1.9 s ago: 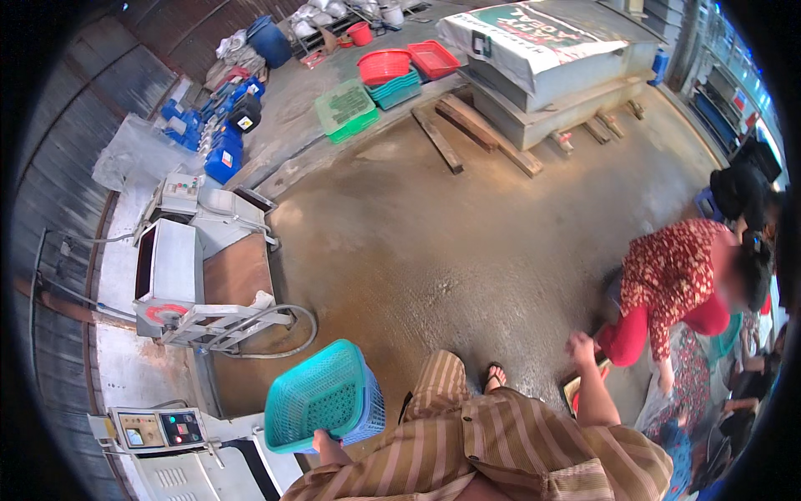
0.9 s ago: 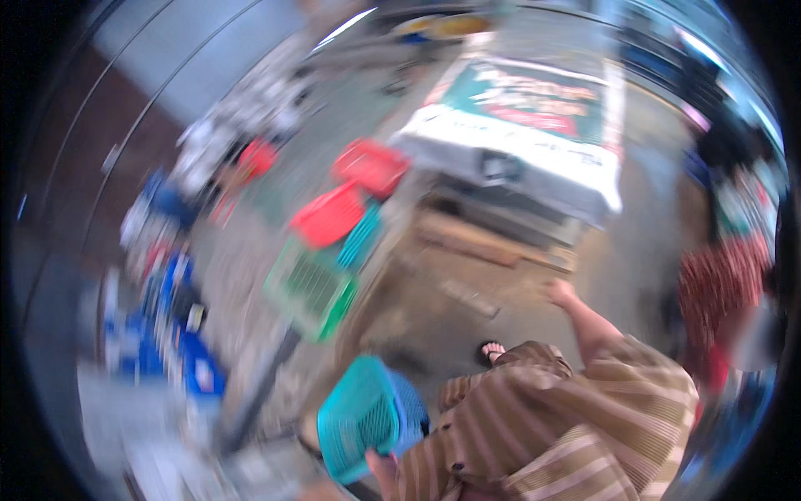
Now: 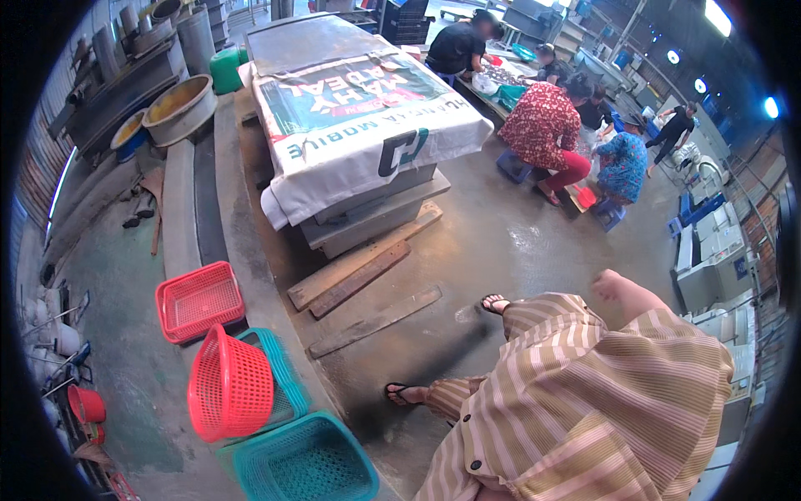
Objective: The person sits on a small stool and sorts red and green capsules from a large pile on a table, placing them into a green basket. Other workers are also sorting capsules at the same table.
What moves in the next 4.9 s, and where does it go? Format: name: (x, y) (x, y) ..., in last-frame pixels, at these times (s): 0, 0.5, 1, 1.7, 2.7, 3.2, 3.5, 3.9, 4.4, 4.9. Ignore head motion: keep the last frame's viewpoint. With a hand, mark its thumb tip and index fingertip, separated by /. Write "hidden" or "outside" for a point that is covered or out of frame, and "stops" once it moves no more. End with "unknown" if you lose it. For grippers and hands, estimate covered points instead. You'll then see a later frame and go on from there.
left hand: (332, 468)/(340, 468) (349, 454)/(355, 454) (410, 330)/(404, 329) (526, 141)/(524, 138) (429, 134)/(425, 136) (420, 85)/(417, 87) (427, 82)/(423, 85) (411, 73)/(407, 76) (387, 44)/(383, 47) (359, 41)/(354, 46)
right hand: (590, 293)/(591, 289) (574, 306)/(572, 302) (581, 298)/(578, 300) (570, 237)/(568, 242) (513, 128)/(513, 132) (510, 125)/(511, 132) (503, 108)/(503, 114) (486, 86)/(487, 92) (436, 52)/(438, 59) (417, 40)/(420, 46)

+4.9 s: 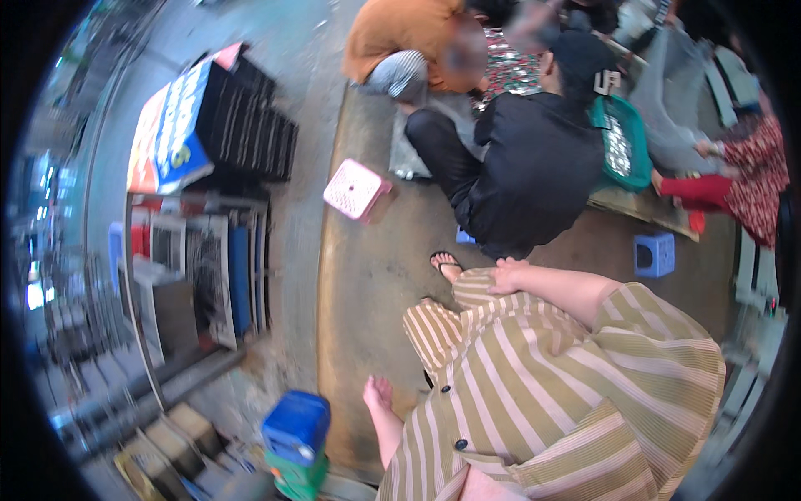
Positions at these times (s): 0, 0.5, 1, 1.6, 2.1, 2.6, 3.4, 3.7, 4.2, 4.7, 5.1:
pink plastic stool: (354, 189) (354, 189) (354, 189) (371, 266) (524, 358) (600, 351) (642, 247) (638, 235) (626, 218) (587, 242) (571, 241)
green net-lined basket of metal buckles: (619, 143) (619, 143) (619, 143) (619, 143) (619, 143) (619, 143) (619, 143) (619, 143) (619, 143) (615, 132) (612, 122)
left hand: (370, 377)/(371, 378) (329, 254)/(322, 259) (343, 217)/(341, 223) (359, 298)/(348, 282) (484, 369)/(486, 346) (566, 353)/(566, 327) (624, 263)/(605, 258) (622, 252)/(604, 250) (613, 239)/(602, 239) (575, 259)/(558, 257) (546, 243)/(531, 237)
right hand: (487, 294)/(488, 275) (447, 378)/(474, 350) (427, 397)/(458, 379) (424, 392)/(456, 378) (534, 374)/(541, 368) (594, 374)/(600, 369) (649, 267)/(647, 262) (646, 252)/(645, 251) (642, 225)/(643, 233) (617, 180)/(607, 190) (610, 160)/(606, 160)

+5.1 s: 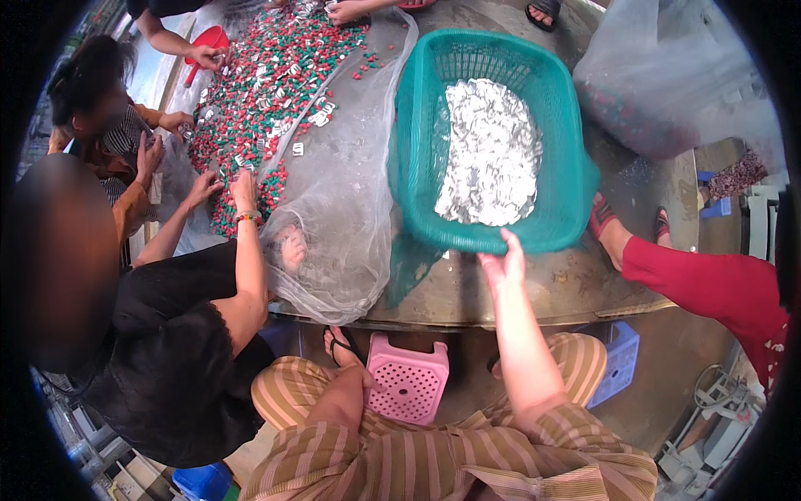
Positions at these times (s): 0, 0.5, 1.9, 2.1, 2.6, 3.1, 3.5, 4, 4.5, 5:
pink plastic stool: (405, 382) (419, 370) (421, 363) stops
green net-lined basket of metal buckles: (493, 144) (488, 134) stops
translucent white mesh sheet: (319, 169) (319, 169) (326, 186) (330, 193) (335, 180) (326, 169) stops
left hand: (368, 376)/(350, 361) (412, 360)/(415, 347) (397, 296)/(390, 275) (428, 315)/(432, 291) (351, 211)/(346, 208) (373, 281)/(376, 275) (297, 67)/(273, 60) (348, 129)/(335, 109) (302, 67)/(284, 57) (364, 157)/(343, 136)
right hand: (500, 233)/(496, 228) (506, 214)/(505, 206) (440, 259)/(446, 238) (382, 265)/(377, 239) (415, 252)/(412, 249) (387, 238)/(381, 219) (387, 232)/(379, 199) (394, 230)/(391, 203) (395, 240)/(396, 215) (388, 225)/(389, 196)

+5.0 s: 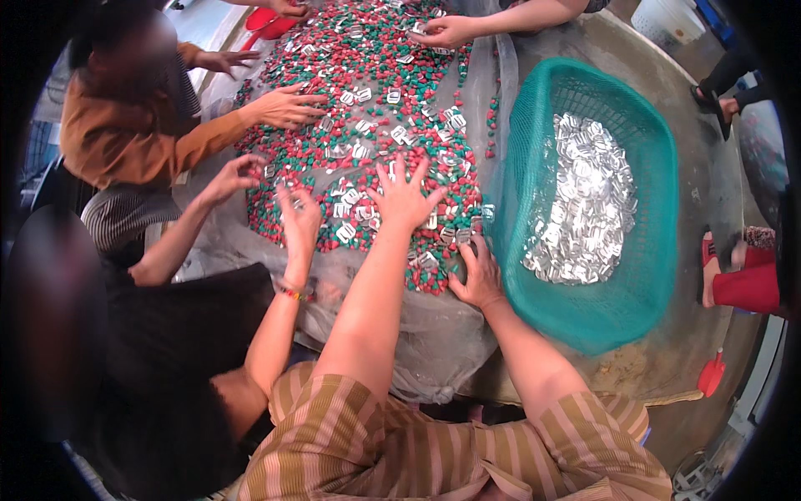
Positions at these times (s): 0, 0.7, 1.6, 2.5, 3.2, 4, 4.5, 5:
handful of silver metal buckles: hidden hidden (407, 215) (425, 222) (409, 236) (381, 247) (381, 253) (401, 262)
left hand: (445, 192)/(424, 159) (428, 270)/(431, 248) (416, 227)/(408, 216) (424, 230)/(415, 221) (417, 246)/(407, 240) (396, 260)/(387, 259) (401, 254)/(392, 253) (417, 274)/(404, 262)
right hand: (453, 276)/(463, 246) (472, 331)/(480, 309) (459, 256)/(466, 257) (484, 217)/(494, 209) (476, 264)/(480, 253) (437, 285)/(441, 268) (438, 272)/(449, 276) (581, 274)/(614, 261)

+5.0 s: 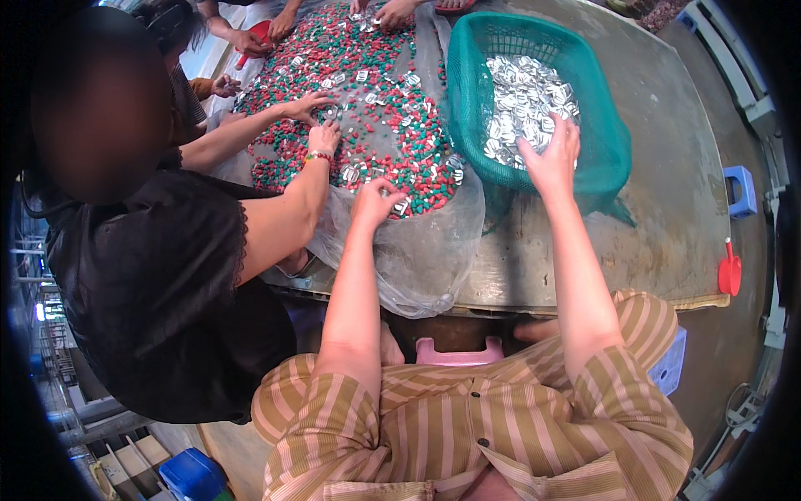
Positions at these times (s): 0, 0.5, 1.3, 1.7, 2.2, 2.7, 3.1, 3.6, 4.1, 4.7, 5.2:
handful of silver metal buckles: (387, 193) (416, 160) (369, 184) (385, 172) (383, 161) (381, 150) (372, 182) (359, 192) (369, 201) (384, 176) (402, 149)
handful of silver metal buckles: hidden (460, 175) (457, 182) (454, 182) (440, 174) (422, 177) (468, 198) (444, 194) (401, 203) hidden hidden
left hand: (403, 200)/(390, 194) (436, 163)/(426, 163) (377, 182)/(375, 178) (391, 180)/(381, 169) (384, 174)/(375, 164) (389, 158)/(377, 153) (372, 173)/(365, 176) (365, 192)/(362, 184) (376, 202)/(367, 201) (382, 207)/(372, 205) (425, 154)/(413, 155)
right hand: (529, 137)/(552, 118) (458, 192)/(462, 172) (450, 182)/(457, 175) (451, 185)/(461, 180) (432, 181)/(438, 173) (425, 178)/(431, 178) (454, 186)/(460, 183) (442, 191)/(446, 187) (402, 209)/(410, 202) (470, 155)/(478, 130) (452, 194)/(452, 186)

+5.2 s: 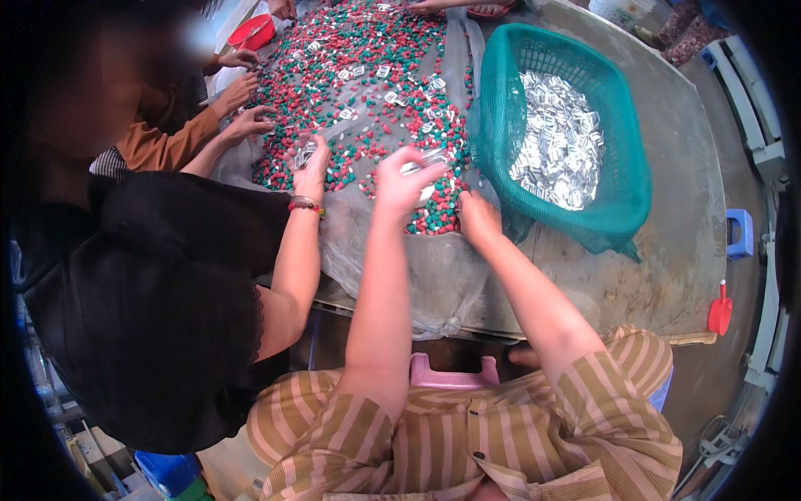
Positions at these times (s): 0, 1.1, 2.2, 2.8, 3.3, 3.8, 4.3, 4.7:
handful of silver metal buckles: (423, 162) hidden (510, 146) hidden hidden hidden hidden hidden
left hand: (447, 171)/(434, 171) (439, 168)/(437, 169) (488, 129)/(476, 108) (399, 131)/(382, 122) (441, 130)/(437, 113) (460, 185)/(457, 170) (428, 89)/(415, 82) (420, 107)/(419, 94)
right hand: (463, 211)/(464, 203) (449, 201)/(454, 187) (552, 176)/(562, 165) (472, 247)/(474, 222) stops

